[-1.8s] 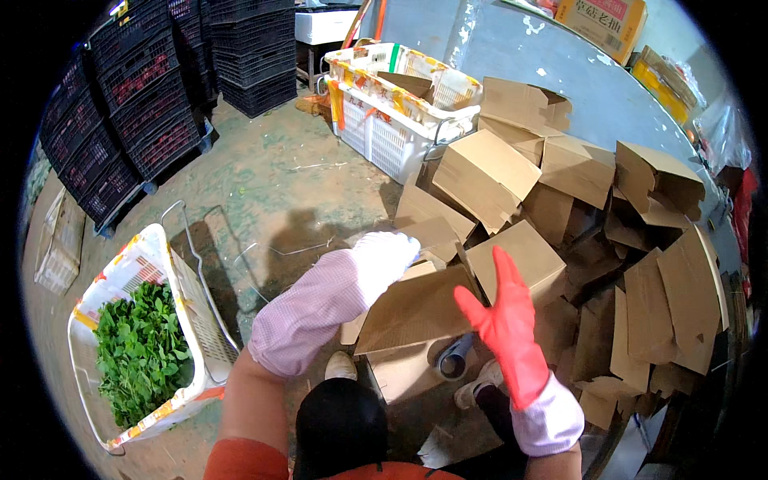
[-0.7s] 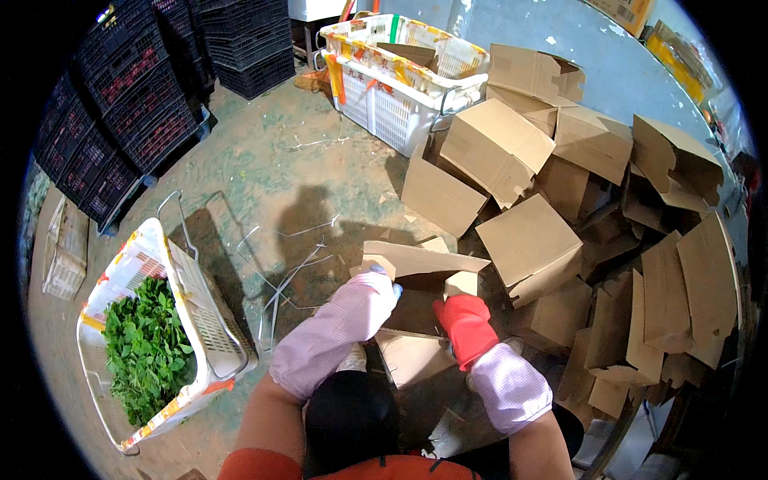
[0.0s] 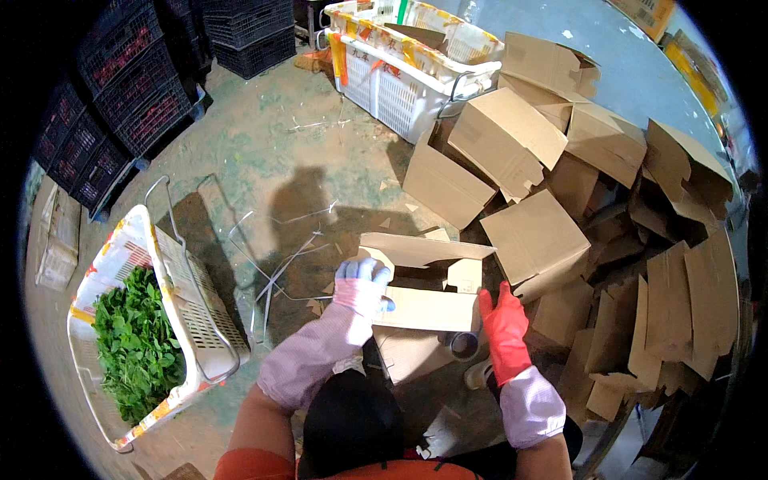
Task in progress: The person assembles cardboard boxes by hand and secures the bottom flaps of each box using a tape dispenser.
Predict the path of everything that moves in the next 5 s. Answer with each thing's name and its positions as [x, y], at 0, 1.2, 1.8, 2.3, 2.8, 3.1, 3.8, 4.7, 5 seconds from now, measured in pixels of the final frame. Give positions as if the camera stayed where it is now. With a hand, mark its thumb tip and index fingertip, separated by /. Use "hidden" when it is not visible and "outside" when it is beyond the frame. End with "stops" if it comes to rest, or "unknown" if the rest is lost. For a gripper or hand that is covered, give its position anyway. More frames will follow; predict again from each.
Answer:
brown cardboard box: [422, 286] [430, 294] [435, 296] [438, 292] [437, 294] [431, 292] [426, 292] [410, 299] [415, 301]
blue-gray tape dispenser: [462, 343] [462, 343] [462, 343] [479, 334] [497, 322] [510, 313] [446, 283] [407, 282] [395, 281]
left hand: [390, 301]/[386, 275] [387, 279]/[389, 253] [392, 329]/[410, 264] [393, 325]/[415, 268] [388, 331]/[413, 273] [390, 331]/[413, 272] [409, 317]/[416, 265] [354, 283]/[358, 284] [359, 279]/[356, 281]
right hand: [486, 293]/[506, 284] [489, 281]/[485, 277] [480, 280]/[483, 274] [484, 327]/[477, 328] [476, 338]/[467, 340] [543, 321]/[528, 327] [492, 269]/[500, 289] [446, 270]/[457, 284] [433, 265]/[445, 280]

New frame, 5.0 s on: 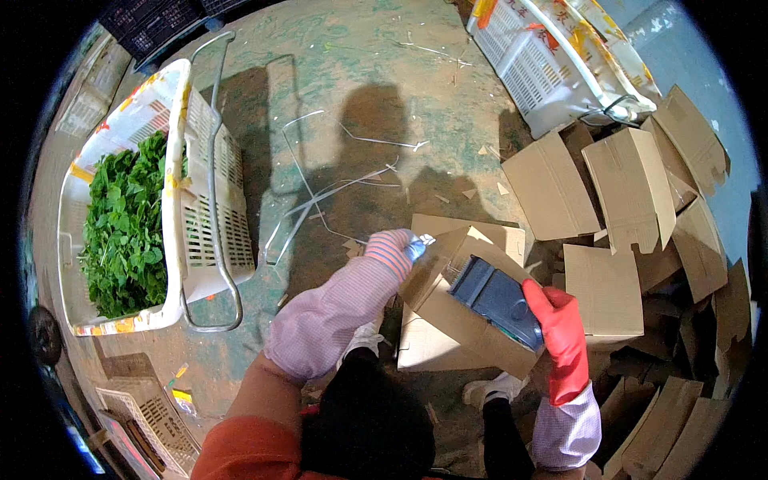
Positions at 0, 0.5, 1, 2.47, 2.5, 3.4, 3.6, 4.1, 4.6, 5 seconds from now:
brown cardboard box: [468, 300] [472, 300] [482, 303] [496, 316] [497, 316] [483, 297] [486, 292] [483, 275] [415, 271] [554, 181]
blue-gray tape dispenser: [498, 302] [495, 304] [520, 322] [592, 381] [592, 382] [544, 357] [526, 341] [508, 346] stops
left hand: [418, 246]/[413, 246] [428, 264]/[418, 243] [433, 332]/[462, 262] [463, 344]/[516, 284] [463, 345]/[516, 283] [435, 325]/[485, 302] [434, 316]/[485, 292] [443, 313]/[490, 286] [370, 225]/[358, 191] [347, 219]/[348, 224]
right hand: [527, 288]/[525, 307] [528, 283]/[525, 302] [538, 329]/[534, 333] [601, 394]/[609, 393] [601, 394]/[608, 394] [539, 357]/[548, 338] [515, 338]/[509, 342] [519, 301]/[543, 295] [488, 317]/[476, 307] [665, 301]/[663, 293]

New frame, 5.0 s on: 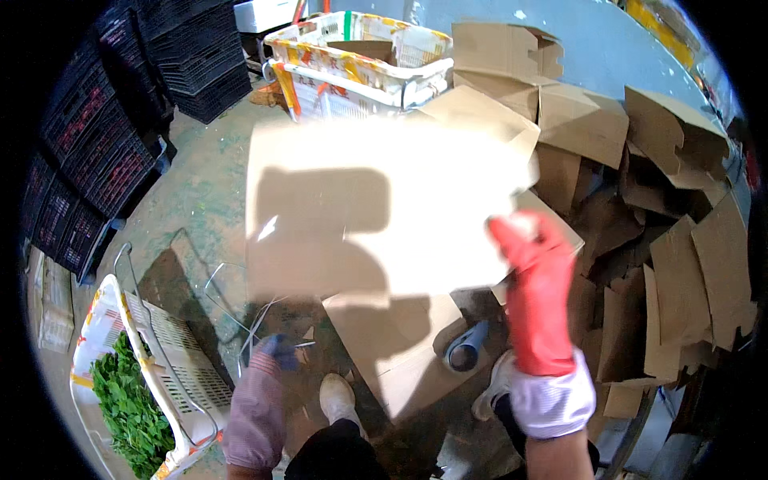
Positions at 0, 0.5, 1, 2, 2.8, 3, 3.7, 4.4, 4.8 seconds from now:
brown cardboard box: [384, 206] [607, 40] stops
brown cardboard box: [396, 336] [396, 336] [389, 335] [402, 332] [373, 334] [395, 301] [407, 311] [418, 337] [417, 358]
left hand: [279, 333]/[284, 337] [364, 368]/[369, 366] [374, 370]/[362, 362] [377, 362]/[369, 362] [411, 314]/[396, 292] [427, 319]/[405, 283] [448, 301]/[434, 280] [403, 324]/[390, 321] [405, 327]/[403, 315]
right hand: [502, 225]/[506, 216] [525, 236]/[530, 226] [436, 362]/[460, 352] [440, 371]/[467, 352] [397, 307]/[403, 283] [407, 281]/[410, 270] [420, 246]/[426, 244] [461, 293]/[489, 274] [536, 301]/[561, 246]

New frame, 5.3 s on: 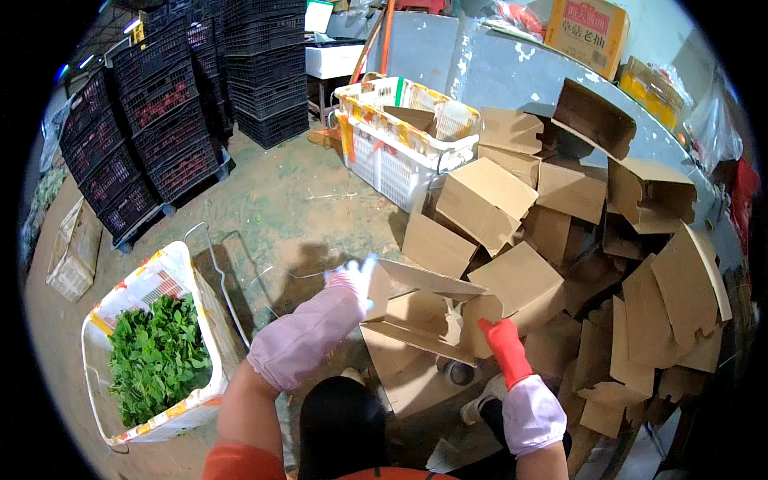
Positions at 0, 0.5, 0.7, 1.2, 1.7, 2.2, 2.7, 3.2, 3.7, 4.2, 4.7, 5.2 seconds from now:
brown cardboard box: [430, 312] [437, 309] [426, 314] [432, 311] [425, 314] [412, 318] [421, 320] [422, 330] [426, 321] [428, 324] [425, 338] [424, 337]
blue-gray tape dispenser: [458, 370] [458, 370] [458, 370] [458, 370] [458, 370] [458, 370] [458, 370] [458, 370] [458, 370] [470, 379] [481, 389] [451, 320]
left hand: [369, 301]/[370, 260] [369, 302]/[368, 290] [378, 320]/[374, 316] [411, 350]/[396, 318] [405, 334]/[404, 310] [403, 343]/[403, 338] [384, 301]/[371, 285] [392, 319]/[387, 288] [399, 354]/[403, 304] [393, 357]/[403, 308] [379, 362]/[407, 318] [390, 363]/[415, 317]
right hand: [478, 320]/[489, 329] [485, 317]/[492, 316] [471, 315]/[477, 316] [451, 310]/[466, 321] [462, 332]/[486, 315] [439, 299]/[434, 276] [463, 304]/[470, 287] [473, 308]/[475, 296] [493, 328]/[489, 328] [454, 359]/[458, 360] [484, 370]/[485, 374] [498, 314]/[491, 334]

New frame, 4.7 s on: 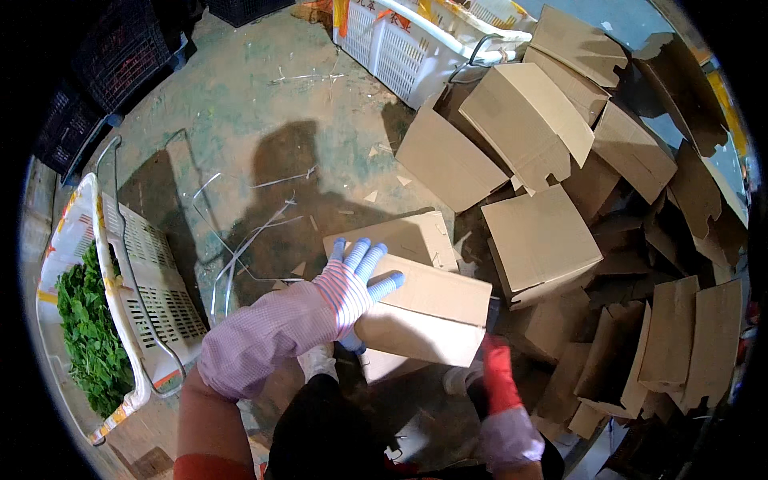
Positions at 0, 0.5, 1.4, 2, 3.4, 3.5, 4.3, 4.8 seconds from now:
brown cardboard box: [422, 310] [381, 322] [365, 302] [359, 317] [335, 317] [333, 318] [382, 310] [437, 310]
blue-gray tape dispenser: [478, 370] [486, 327] [464, 318] [448, 312] [431, 304] [432, 303] [517, 328] [543, 341]
left hand: [351, 337]/[398, 274] [367, 342]/[410, 273] [425, 273]/[445, 299] [405, 289]/[407, 286] [384, 332]/[356, 271] [378, 332]/[351, 274] [374, 333]/[400, 257] unknown
right hand: [480, 335]/[480, 337] [538, 305]/[520, 329] [512, 290]/[509, 314] [495, 287]/[498, 312] [476, 273]/[475, 296] [476, 273]/[475, 294] [537, 331]/[542, 327] [558, 341]/[565, 342]

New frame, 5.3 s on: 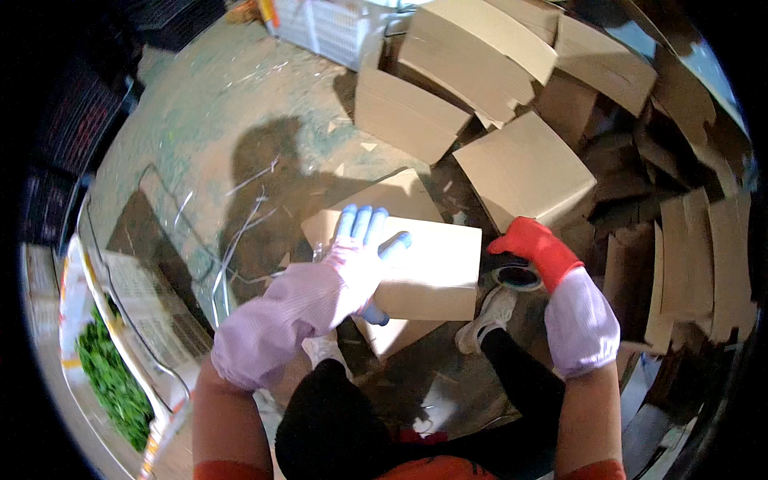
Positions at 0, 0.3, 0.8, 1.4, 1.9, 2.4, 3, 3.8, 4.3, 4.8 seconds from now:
brown cardboard box: [410, 269] [430, 253] [384, 266] [301, 292] outside outside outside outside outside hidden
brown cardboard box: [390, 330] [390, 330] [390, 330] [390, 330] [390, 330] [375, 263] [316, 247] [331, 227] [305, 242] [363, 267]
blue-gray tape dispenser: [516, 269] [506, 271] [484, 276] [452, 282] [452, 282] [455, 275] [463, 279] [420, 291] hidden hidden
left hand: [374, 317]/[394, 236] [382, 324]/[412, 272] [367, 277]/[349, 223] [230, 272]/[241, 269] [341, 295]/[329, 284] [345, 295]/[337, 291] [332, 240]/[330, 230] [380, 245]/[338, 201] [317, 182]/[308, 174] [407, 202]/[394, 189]
right hand: [485, 251]/[502, 248] [466, 265]/[478, 274] [461, 237]/[458, 221] [406, 274]/[399, 278] outside [443, 292]/[459, 283] [456, 295]/[468, 289] [362, 192]/[372, 175] [445, 283]/[456, 238] unknown

